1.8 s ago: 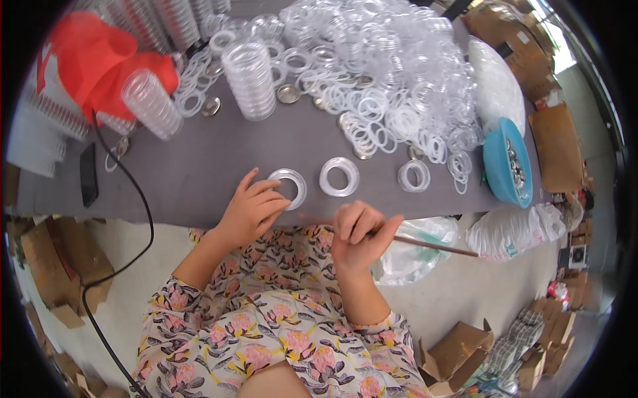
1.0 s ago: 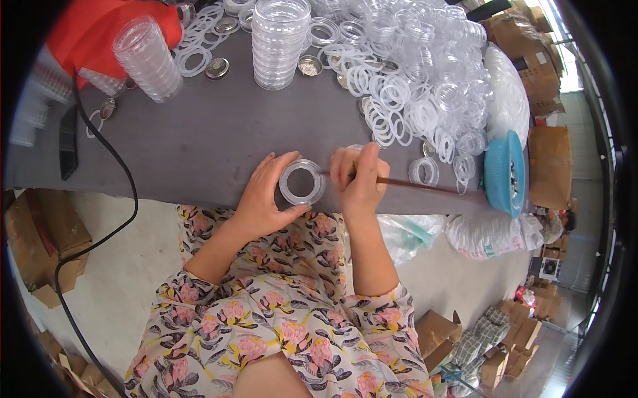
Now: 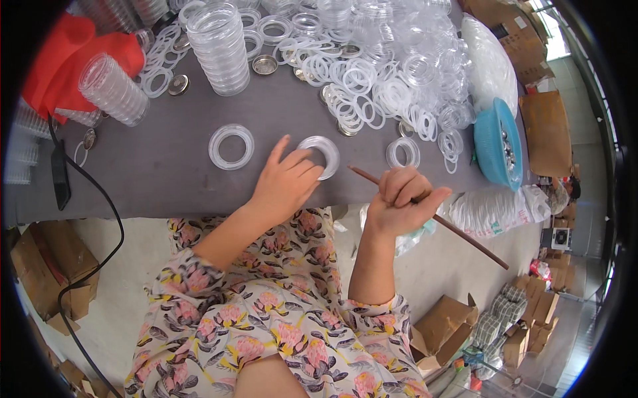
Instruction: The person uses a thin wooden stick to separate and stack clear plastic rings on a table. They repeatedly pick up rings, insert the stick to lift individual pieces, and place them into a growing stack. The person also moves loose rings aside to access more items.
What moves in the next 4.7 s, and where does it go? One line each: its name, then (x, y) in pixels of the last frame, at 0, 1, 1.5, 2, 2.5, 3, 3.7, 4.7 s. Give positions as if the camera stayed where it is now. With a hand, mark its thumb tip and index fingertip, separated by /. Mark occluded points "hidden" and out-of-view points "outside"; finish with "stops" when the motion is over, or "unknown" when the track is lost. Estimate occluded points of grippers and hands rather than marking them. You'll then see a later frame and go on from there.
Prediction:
thin brown wooden stick: (431, 216) (388, 175) (389, 168) (446, 186) (384, 175) (386, 172) (390, 165) (383, 150)
clear plastic ring: (318, 157) (301, 179) (300, 178) (224, 137) (214, 137) stops
clear plastic ring: (403, 153) (403, 153) (403, 153) (403, 153) (392, 160) (302, 169) stops
left hand: (312, 188)/(320, 172) (306, 203)/(291, 152) (307, 202)/(293, 153) (235, 158)/(205, 118) (278, 204)/(280, 177) (299, 197)/(289, 148) (312, 198)/(297, 143) (312, 193)/(296, 141)
right hand: (454, 193)/(401, 208) (359, 143)/(337, 196) (364, 137)/(344, 190) (436, 157)/(408, 169) (377, 173)/(382, 162) (338, 187)/(328, 185) (377, 127)/(347, 171) (363, 122)/(335, 168)

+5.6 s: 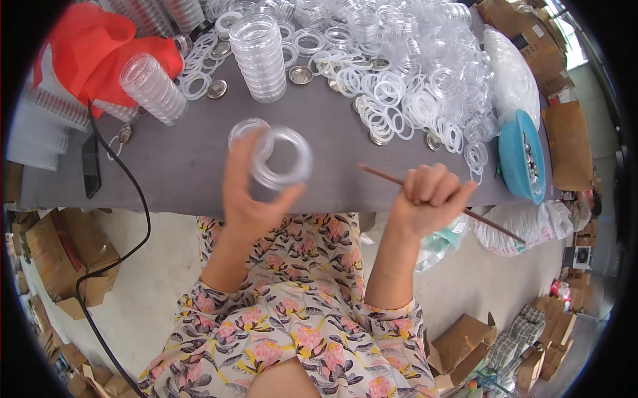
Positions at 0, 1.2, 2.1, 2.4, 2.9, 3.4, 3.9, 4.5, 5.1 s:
thin brown wooden stick: (444, 202) (523, 292) (313, 116) (295, 106) (309, 132) (373, 169) (377, 169) (413, 194) (399, 178)
clear plastic ring: (280, 158) (200, 119) stops
tall stack of clear plastic rings: (259, 58) (259, 58) (259, 59) (247, 63) (219, 61) (208, 62) stops
clear plastic ring: (286, 55) (286, 55) (286, 55) (286, 55) (286, 55) (271, 64) (271, 81) (318, 178) (322, 179)
left hand: (295, 184)/(261, 131) (273, 123)/(232, 84) (259, 61)/(260, 17) (249, 63)/(250, 18) (242, 62)/(240, 14) (273, 52)/(267, 43) (274, 86)/(274, 68) (318, 202)/(313, 157) (330, 203)/(316, 151)
right hand: (472, 183)/(433, 206) (535, 326)/(555, 324) (395, 196)/(361, 159) (273, 97)/(276, 85) (314, 99)/(290, 93) (380, 147)/(348, 139) (390, 148)/(357, 139) (440, 172)/(399, 201) (410, 151)/(372, 184)

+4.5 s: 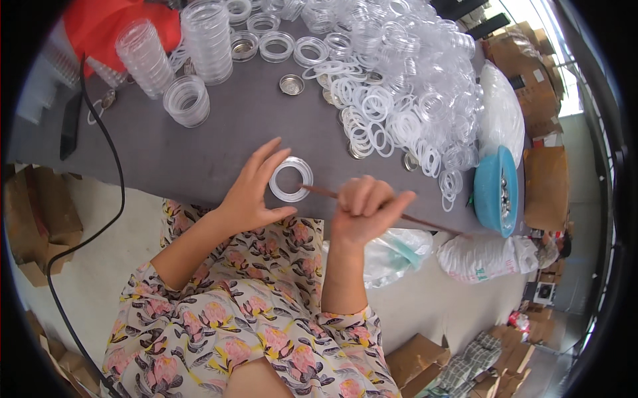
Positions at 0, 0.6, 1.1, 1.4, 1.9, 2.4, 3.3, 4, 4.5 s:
thin brown wooden stick: (384, 210) (373, 192) (361, 201) (366, 231) (366, 150) (367, 151) (352, 177) (355, 182) hidden
clear plastic ring: (291, 179) (295, 180) (295, 180) (294, 181) (293, 180) (291, 179) (259, 158) stops
clear plastic ring: (276, 46) (276, 46) (276, 46) (276, 46) (276, 46) (276, 46) (276, 46) (273, 46) (253, 155)
left hand: (287, 203)/(290, 157) (298, 206)/(294, 152) (298, 204)/(294, 150) (299, 205)/(293, 150) (301, 205)/(294, 149) (298, 201)/(292, 147) (288, 103)/(294, 77) (277, 64)/(281, 49) (245, 184)/(260, 169)
right hand: (415, 193)/(369, 215) (389, 167)/(345, 194) (369, 166)/(331, 198) (359, 185)/(332, 226) (340, 122)/(333, 174) (336, 125)/(330, 177) (381, 157)/(357, 181) (381, 162)/(362, 186) unknown

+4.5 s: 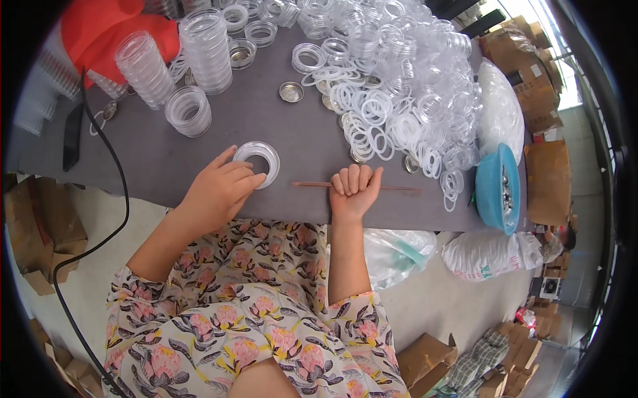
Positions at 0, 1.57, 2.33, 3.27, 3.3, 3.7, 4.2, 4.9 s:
thin brown wooden stick: hidden (367, 150) (355, 196) (393, 201) (394, 199) (384, 184) (378, 190) (378, 184)
clear plastic ring: (256, 168) (285, 190) (284, 172) (284, 172) (284, 169) (293, 186) stops
clear plastic ring: (256, 163) (283, 187) (284, 169) (284, 169) (284, 166) (293, 184) stops
clear plastic ring: (308, 58) (308, 58) (304, 56) (283, 164) (285, 162) (294, 182) stops
left hand: (249, 192)/(263, 177) (302, 212)/(282, 149) (299, 71)/(305, 63) (283, 199)/(294, 155) (289, 200)/(294, 151) (306, 212)/(299, 155) stops

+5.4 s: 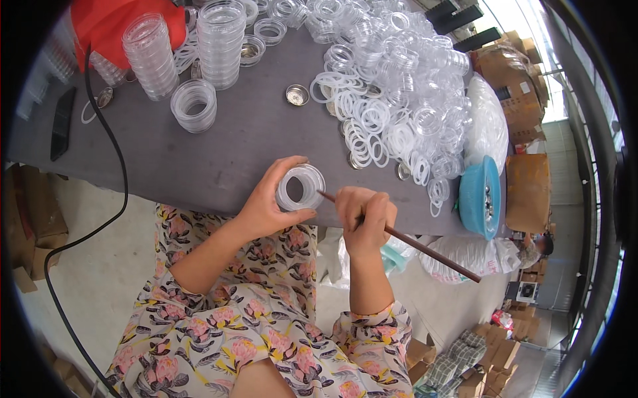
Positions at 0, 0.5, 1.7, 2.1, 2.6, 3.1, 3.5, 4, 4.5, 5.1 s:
thin brown wooden stick: (399, 235) (395, 198) (394, 187) (359, 203) (356, 202) stops
clear plastic ring: (301, 190) (301, 191) (300, 183) (306, 160) stops
clear plastic ring: (301, 188) (301, 189) (300, 181) (308, 157) stops
clear plastic ring: (301, 187) (302, 187) (301, 179) (310, 154) stops
clear plastic ring: (339, 58) (339, 58) (339, 58) (339, 58) (340, 48) (255, 97) (255, 137) stops
thin white gasket ring: hidden hidden hidden hidden hidden hidden hidden (323, 86) (263, 100) (253, 137)
right hand: (389, 191)/(358, 230) (391, 157)/(354, 198) (411, 157)/(373, 185) (384, 184)/(370, 208) (374, 181)/(357, 207) (377, 178)/(359, 203) stops

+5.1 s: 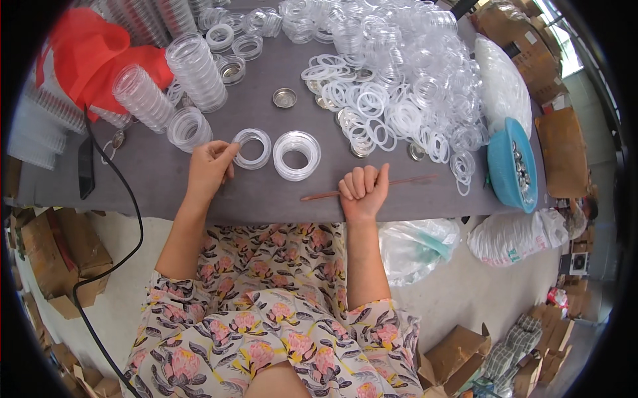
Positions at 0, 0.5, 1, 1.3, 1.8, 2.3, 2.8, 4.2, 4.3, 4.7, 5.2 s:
thin brown wooden stick: (369, 187) (367, 187) (367, 187) (384, 193) (376, 172) (368, 147) (376, 116) (378, 184) (374, 184) (414, 178) (377, 145)
clear plastic ring: (297, 159) (297, 159) (297, 159) (294, 176) (298, 178) (297, 177) (297, 179) (256, 147) stops
clear plastic ring: (297, 156) (297, 156) (297, 156) (294, 173) (297, 176) (297, 175) (298, 177) (254, 144) stops
clear plastic ring: (297, 153) (297, 153) (297, 153) (293, 171) (297, 174) (296, 173) (297, 175) (253, 141) stops
clear plastic ring: (251, 150) (246, 148) (300, 153) (294, 167) (300, 172) (299, 170) (300, 172) (253, 138) stops
thin white gasket ring: (251, 147) (246, 146) (300, 153) (294, 167) (299, 171) (298, 170) (299, 172) (253, 138) stops
clear plastic ring: (247, 46) (247, 46) (247, 46) (247, 46) (247, 46) (247, 46) (247, 46) (245, 47) (252, 51) (336, 163) (328, 175)
left hand: (238, 144)/(237, 153) (258, 167)/(243, 126) (301, 181)/(309, 129) (307, 194)/(306, 146) (317, 203)/(300, 146) (318, 200)/(298, 146) (317, 201)/(297, 146) (260, 66)/(262, 53) (257, 61)/(265, 44) (313, 184)/(350, 167) (305, 226)/(315, 203)
right hand: (389, 162)/(372, 191) (388, 161)/(371, 192) (387, 163)/(370, 193) (413, 170)/(395, 197) (394, 135)/(357, 185) (339, 104)/(331, 172) (342, 90)/(344, 155) (395, 160)/(377, 188) (393, 159)/(375, 186) (404, 157)/(388, 160) (374, 147)/(377, 145)

